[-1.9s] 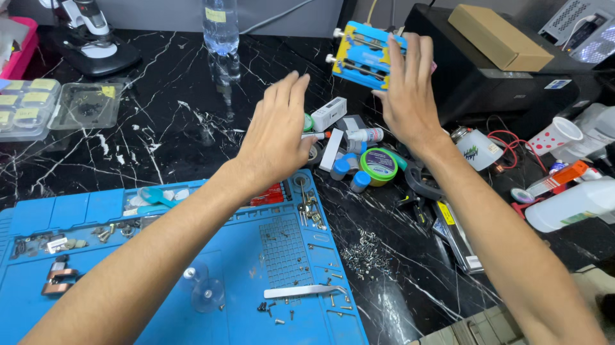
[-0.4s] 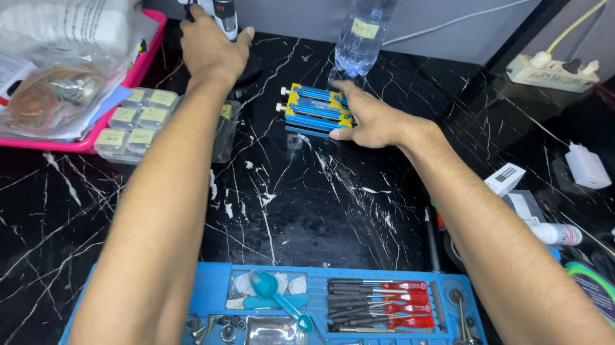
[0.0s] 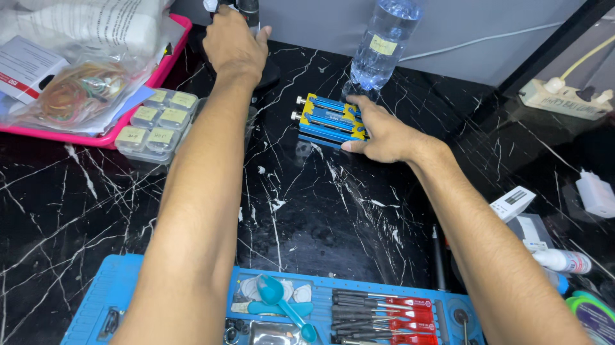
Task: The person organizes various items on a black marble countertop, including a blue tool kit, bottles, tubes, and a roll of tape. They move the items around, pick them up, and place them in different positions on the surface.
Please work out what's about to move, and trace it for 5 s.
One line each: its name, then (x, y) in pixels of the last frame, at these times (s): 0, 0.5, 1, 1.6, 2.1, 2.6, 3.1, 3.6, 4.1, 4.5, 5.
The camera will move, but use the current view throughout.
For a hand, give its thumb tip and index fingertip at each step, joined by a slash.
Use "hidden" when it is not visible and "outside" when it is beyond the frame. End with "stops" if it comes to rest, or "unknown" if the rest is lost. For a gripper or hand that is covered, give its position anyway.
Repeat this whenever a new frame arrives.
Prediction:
blue and yellow circuit board holder: (331, 119) (330, 118) (331, 118) (305, 92) (283, 85) (280, 76) (269, 69) (272, 70) (276, 74) stops
digital microscope on black stand: (248, 27) (235, 41) (226, 39) (213, 44) stops
left hand: (269, 29)/(232, 20) (231, 35)/(218, 18) (225, 36)/(202, 26) (265, 77)/(247, 54) (247, 96)/(242, 76) (265, 130)/(241, 96) (261, 114)/(236, 74) (280, 111)/(240, 68) (411, 150)/(376, 95) (502, 239)/(486, 201) (471, 214)/(469, 189)
right hand: (345, 150)/(347, 97) (343, 148)/(343, 97) (343, 148)/(344, 100) (306, 121)/(322, 88) (293, 111)/(299, 83) (292, 104)/(299, 75) (279, 91)/(291, 69) (284, 110)/(298, 73) (450, 162)/(466, 161) (589, 259)/(571, 215) outside/(605, 279)

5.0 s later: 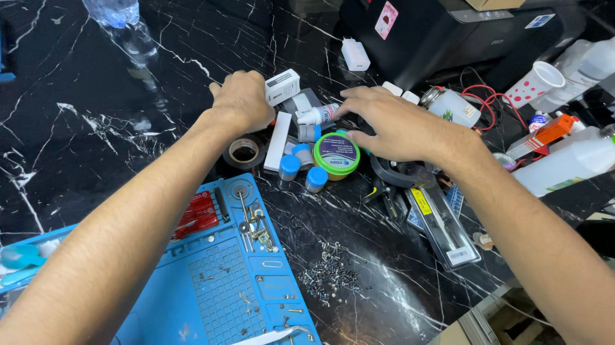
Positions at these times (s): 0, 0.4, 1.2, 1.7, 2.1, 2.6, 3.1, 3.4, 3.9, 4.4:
small jar with blue cap: (289, 168) (289, 168) (288, 166) (299, 173) (273, 173) (178, 164) (280, 178) (297, 179) (307, 174) hidden
left hand: (264, 112)/(257, 91) (257, 107)/(251, 71) (284, 192)/(305, 148) (302, 188)/(303, 157) (283, 189)/(278, 157) (192, 179)/(184, 150) (285, 193)/(288, 159) (298, 192)/(302, 164) (323, 186)/(328, 154) (338, 188)/(338, 159)
right hand: (349, 135)/(340, 116) (352, 158)/(345, 118) (342, 200)/(328, 139) (320, 194)/(317, 159) (321, 190)/(312, 158) (306, 188)/(295, 145) (309, 181)/(307, 150) (315, 193)/(311, 160) (333, 211)/(323, 170) (435, 118)/(463, 79)

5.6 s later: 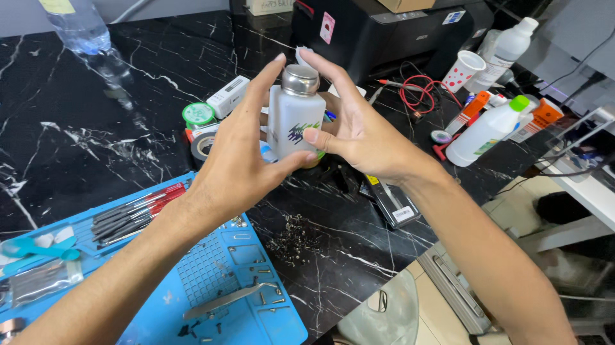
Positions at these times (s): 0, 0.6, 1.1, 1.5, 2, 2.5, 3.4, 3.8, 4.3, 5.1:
clear water bottle with yellow label: (75, 23) (75, 23) (75, 23) (83, 30) (81, 33) (66, 20) (34, 24) hidden hidden hidden
white pump bottle with metal cap and logo: (299, 117) (164, 94) (132, 69) (131, 57) (127, 58) (116, 52) (97, 58) stops
left hand: (316, 157)/(283, 58) (189, 157)/(139, 105) (136, 94)/(45, 46) (110, 35)/(35, 18) (100, 28)/(52, 14) (92, 20)/(50, 7) (65, 107)/(86, 101) (173, 95)/(184, 94) (284, 153)/(301, 140) (264, 206)/(261, 194)
right hand: (304, 134)/(302, 52) (170, 108)/(147, 48) (141, 82)/(118, 35) (141, 73)/(117, 23) (138, 74)/(115, 23) (132, 67)/(104, 18) (114, 73)/(115, 45) (182, 99)/(169, 95) (294, 142)/(269, 137) (299, 190)/(296, 189)

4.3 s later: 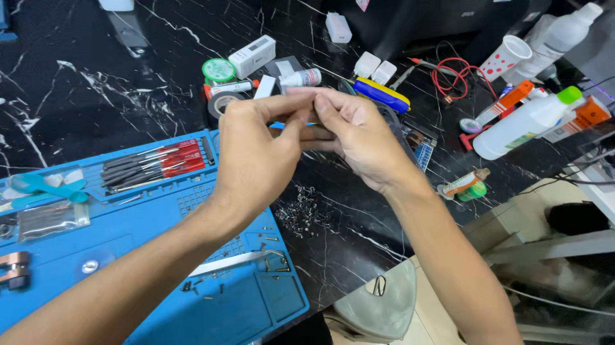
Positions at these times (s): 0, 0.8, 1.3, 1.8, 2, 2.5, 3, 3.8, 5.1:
white bottle with green cap: (523, 126) (523, 126) (523, 126) (523, 126) (523, 126) (523, 126) (523, 126) (567, 111) (124, 52)
left hand: (303, 109)/(322, 97) (274, 170)/(272, 157) (335, 142)/(338, 133) (351, 169)/(358, 156) (345, 168)/(352, 160) (355, 170)/(351, 164) (413, 177)/(411, 158) (456, 149)/(464, 133) (109, 66)/(147, 71)
right hand: (315, 99)/(288, 94) (312, 154)/(309, 154) (338, 134)/(325, 120) (369, 148)/(348, 132) (369, 148)/(350, 131) (374, 184)/(381, 146) (502, 162)/(530, 151) (516, 122)/(556, 118) (121, 107)/(159, 79)

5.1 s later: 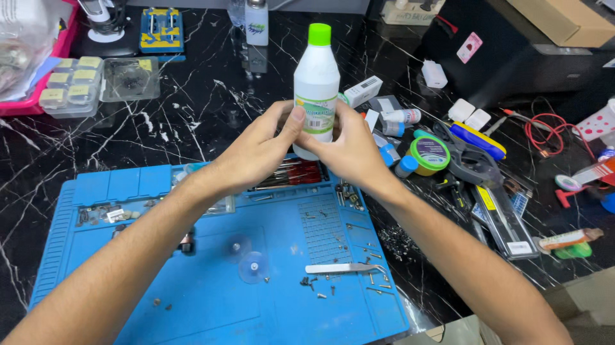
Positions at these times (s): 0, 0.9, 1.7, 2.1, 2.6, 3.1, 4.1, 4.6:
white bottle with green cap: (316, 93) (300, 10) (275, 6) (274, 7) (274, 17) stops
blue spray bottle: (608, 203) (608, 203) (608, 203) (608, 203) (608, 203) (608, 203) outside outside
left hand: (305, 102)/(305, 104) (280, 46)/(228, 16) (268, 38)/(238, 29) (268, 32)/(235, 25) (272, 50)/(235, 38) unknown
right hand: (285, 129)/(306, 110) (283, 40)/(301, 24) (266, 34)/(282, 18) (266, 34)/(283, 17) (267, 56)/(290, 34) (298, 99)/(309, 85) (607, 187)/outside outside

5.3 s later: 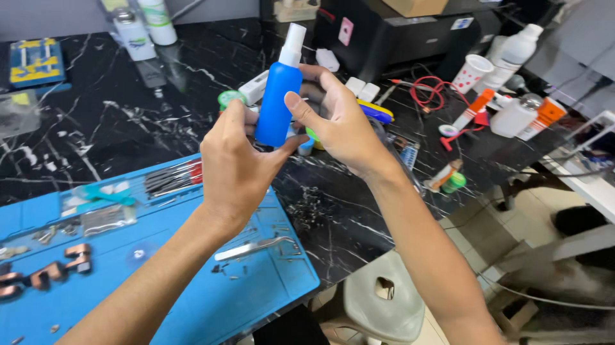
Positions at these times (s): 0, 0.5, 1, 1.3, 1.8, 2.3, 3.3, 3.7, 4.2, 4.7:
blue spray bottle: (279, 97) (235, 109) (215, 115) (196, 115) (158, 124) outside outside hidden hidden hidden
left hand: (304, 137)/(259, 125) (233, 160)/(200, 123) (171, 145)/(167, 132) (168, 149)/(167, 136) (199, 150)/(188, 123) outside (218, 141)/(178, 110) (397, 169)/(390, 144) (447, 168)/(444, 149) (440, 166)/(436, 152)
right hand: (290, 97)/(289, 75) (244, 114)/(249, 85) (230, 120)/(233, 94) (218, 119)/(216, 92) (186, 130)/(178, 95) (117, 173)/(101, 132) (198, 166)/(180, 129) (379, 178)/(378, 145) (493, 136)/(547, 142) (489, 125)/(547, 126)

